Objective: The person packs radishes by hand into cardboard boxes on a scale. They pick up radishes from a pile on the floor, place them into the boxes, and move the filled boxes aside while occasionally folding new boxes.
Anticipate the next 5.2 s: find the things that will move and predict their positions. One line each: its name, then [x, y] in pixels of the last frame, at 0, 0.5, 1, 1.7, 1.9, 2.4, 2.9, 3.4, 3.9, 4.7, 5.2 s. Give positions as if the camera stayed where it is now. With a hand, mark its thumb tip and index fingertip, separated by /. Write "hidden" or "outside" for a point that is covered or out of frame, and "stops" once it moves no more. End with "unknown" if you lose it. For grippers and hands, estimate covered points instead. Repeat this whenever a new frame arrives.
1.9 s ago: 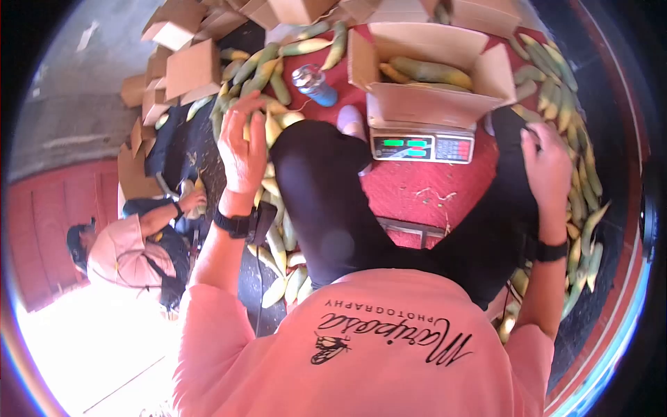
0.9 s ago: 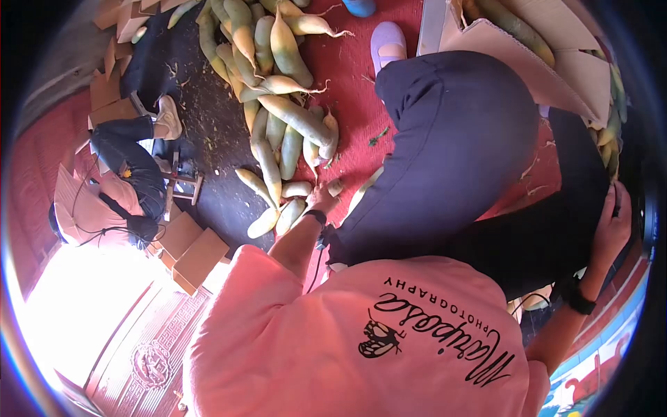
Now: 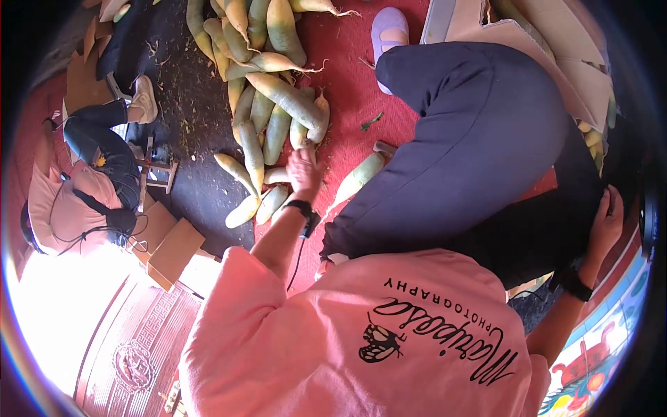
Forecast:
long green radish with yellow tip and root: [360, 175] [377, 165] [347, 167] outside hidden [587, 43] [537, 40] stops
left hand: [320, 162]/[307, 148] [372, 175]/[364, 158] [354, 164]/[353, 157] outside unknown
right hand: [609, 193]/[612, 185] [607, 198]/[610, 191] [606, 198]/[609, 193] [611, 194]/[617, 194] [612, 198]/[617, 197] [614, 211]/[618, 213] [614, 209]/[618, 210] [613, 201]/[617, 200] [614, 192]/[617, 190] [502, 272]/[513, 269] [497, 283]/[513, 281]

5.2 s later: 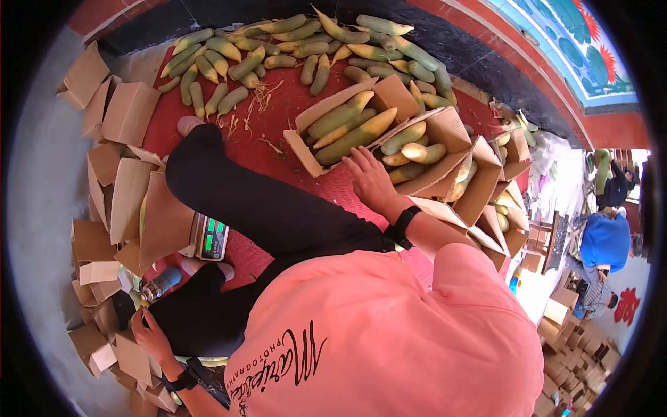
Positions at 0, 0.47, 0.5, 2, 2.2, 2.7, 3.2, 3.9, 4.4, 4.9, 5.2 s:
open cardboard box of radishes: [149, 214] [149, 214] [149, 214] [149, 214] [149, 214] [149, 214] [149, 214] [149, 214] [147, 214] [171, 193] [276, 183]
left hand: [143, 312]/[140, 309] [144, 310]/[140, 309] [144, 310]/[140, 309] [148, 322]/[145, 319] [149, 323]/[146, 320] [147, 330]/[144, 329] [150, 342]/[149, 342] [156, 353]/[153, 352] [162, 358]/[160, 358] [165, 359]/[163, 356] [156, 340]/[152, 337]
right hand: [357, 179]/[348, 159] [375, 210]/[366, 195] [376, 211]/[368, 197] [421, 215]/[421, 214] [422, 212]/[422, 212] [396, 210]/[401, 203] [275, 166]/[274, 155] [135, 205]/[130, 195] [153, 223]/[149, 216] [147, 209]/[142, 180] [266, 217]/[271, 191]

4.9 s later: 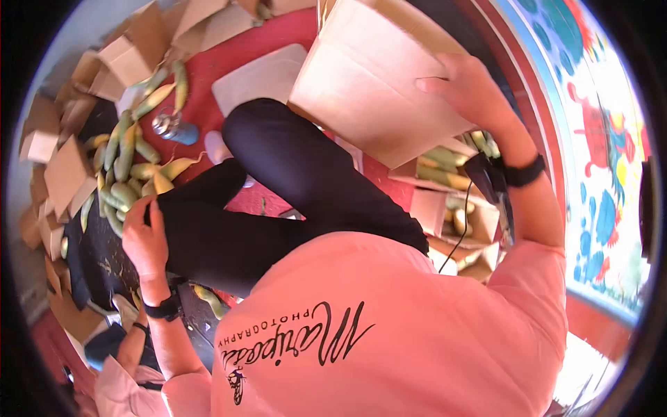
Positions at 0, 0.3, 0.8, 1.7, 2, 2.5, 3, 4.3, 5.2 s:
open cardboard box of radishes: [380, 83] [481, 170] [467, 234] [427, 260] [413, 257] [408, 260] [408, 260] [422, 273] [440, 283]
small cardboard box of radishes: hidden hidden hidden [460, 319] [460, 319] [444, 321] [438, 324] hidden hidden
left hand: [153, 204]/[150, 197] [183, 170]/[177, 163] [250, 145]/[243, 134] [269, 134]/[262, 124] [269, 134]/[262, 125] [263, 131]/[256, 122] [257, 137]/[248, 130] [263, 131]/[252, 123] [249, 138]/[244, 130]
right hand: [424, 83]/[427, 64] [529, 191]/[530, 183] [495, 257]/[498, 255] [431, 289]/[435, 288] [417, 286]/[423, 283] [430, 307]/[432, 310] [410, 314]/[410, 316] [436, 310]/[439, 312] [433, 243]/[436, 241]

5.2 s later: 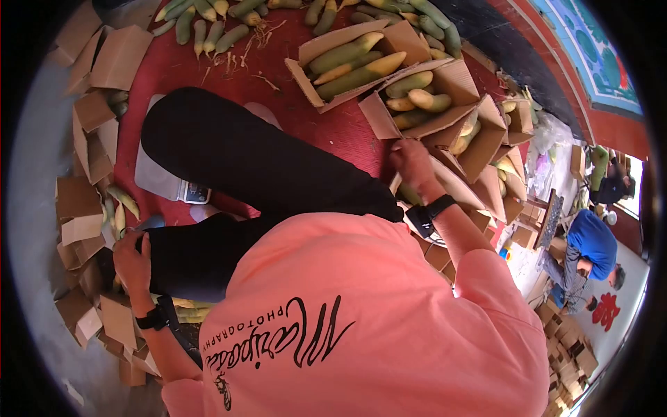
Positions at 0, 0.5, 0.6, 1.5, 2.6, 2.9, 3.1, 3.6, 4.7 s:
open brown cardboard box: [96, 138] [96, 138] [96, 138] [96, 138] [96, 138] [96, 138] [95, 138] [76, 154] [144, 149]
left hand: [143, 237]/[138, 234] [154, 296]/[148, 296] [157, 302]/[151, 303] [171, 312]/[164, 308] [95, 220]/[92, 212] [98, 223]/[94, 216] [94, 226]/[90, 219] [101, 219]/[97, 214] [120, 181]/[111, 175]
right hand: [394, 155]/[397, 149] [347, 149]/[353, 139] [309, 133]/[313, 120] [194, 232]/[187, 223] [89, 154]/[93, 148] [96, 133]/[95, 122] [98, 126]/[100, 117] [59, 125]/[64, 122] [143, 74]/[142, 77]

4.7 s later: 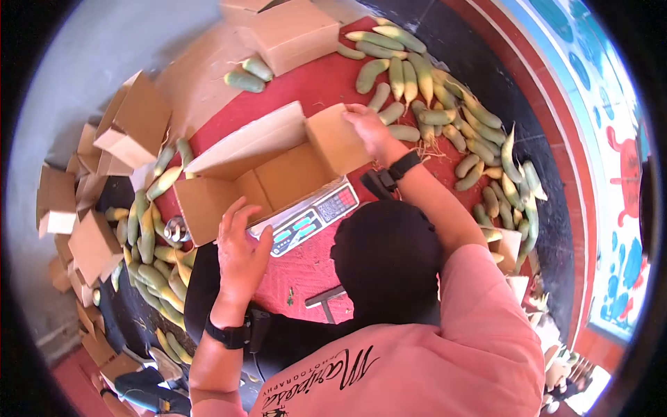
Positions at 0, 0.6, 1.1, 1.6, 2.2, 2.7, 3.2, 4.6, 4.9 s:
thick pale green radish: [533, 179] [533, 179] [533, 179] [533, 179] [533, 179] [533, 179] [533, 179] [456, 150] [435, 98]
left hand: [266, 231]/[258, 210] [266, 228]/[261, 210] [258, 223]/[257, 206] [233, 219]/[230, 204] [193, 268]/[181, 255] [195, 263]/[190, 255] [197, 260]/[193, 256] [199, 277]/[197, 269] [200, 290]/[197, 281]
right hand: [342, 111]/[336, 111] [395, 148]/[391, 151] [437, 208]/[441, 208] [521, 188]/[514, 186] [528, 209]/[532, 211] [514, 199]/[524, 198] [513, 189]/[511, 194] [457, 152]/[465, 137] [478, 96]/[470, 80]

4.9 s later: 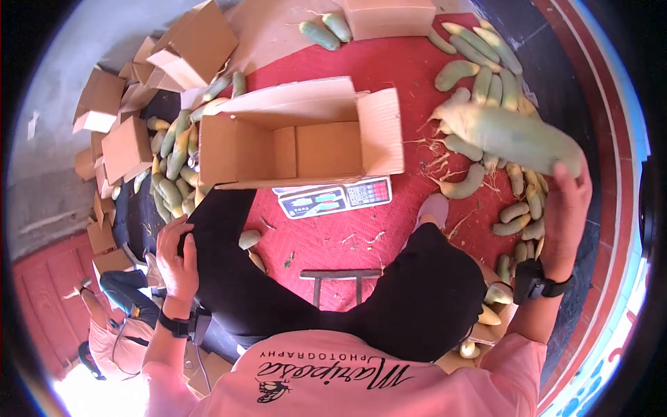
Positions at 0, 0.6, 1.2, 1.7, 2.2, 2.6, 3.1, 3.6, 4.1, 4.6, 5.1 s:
thick pale green radish: [511, 136] [306, 145] [326, 136] [326, 136] [326, 136] [326, 136] [326, 136] [326, 136] [326, 136] [326, 136] hidden
green and yellow radish: [542, 259] [542, 259] [542, 259] [542, 259] [541, 254] [541, 249] [526, 219] [365, 123] [359, 210] hidden hidden
left hand: [188, 237]/[189, 228] [179, 248]/[180, 239] [179, 242]/[185, 233] [185, 224]/[188, 215] [188, 218]/[190, 212] [194, 220]/[198, 214] [190, 232]/[195, 225] [175, 249]/[179, 241] [174, 240]/[180, 228] [186, 230]/[188, 219] [195, 214]/[195, 207]
right hand: [559, 162]/[558, 137] [299, 127]/[318, 130] [472, 146]/[465, 144] [551, 274]/[547, 276] [539, 249]/[544, 248] [535, 254]/[539, 249] [525, 222]/[533, 213] [418, 125]/[415, 83] [540, 243]/[534, 238] [530, 316]/[529, 319] [519, 303]/[523, 299]

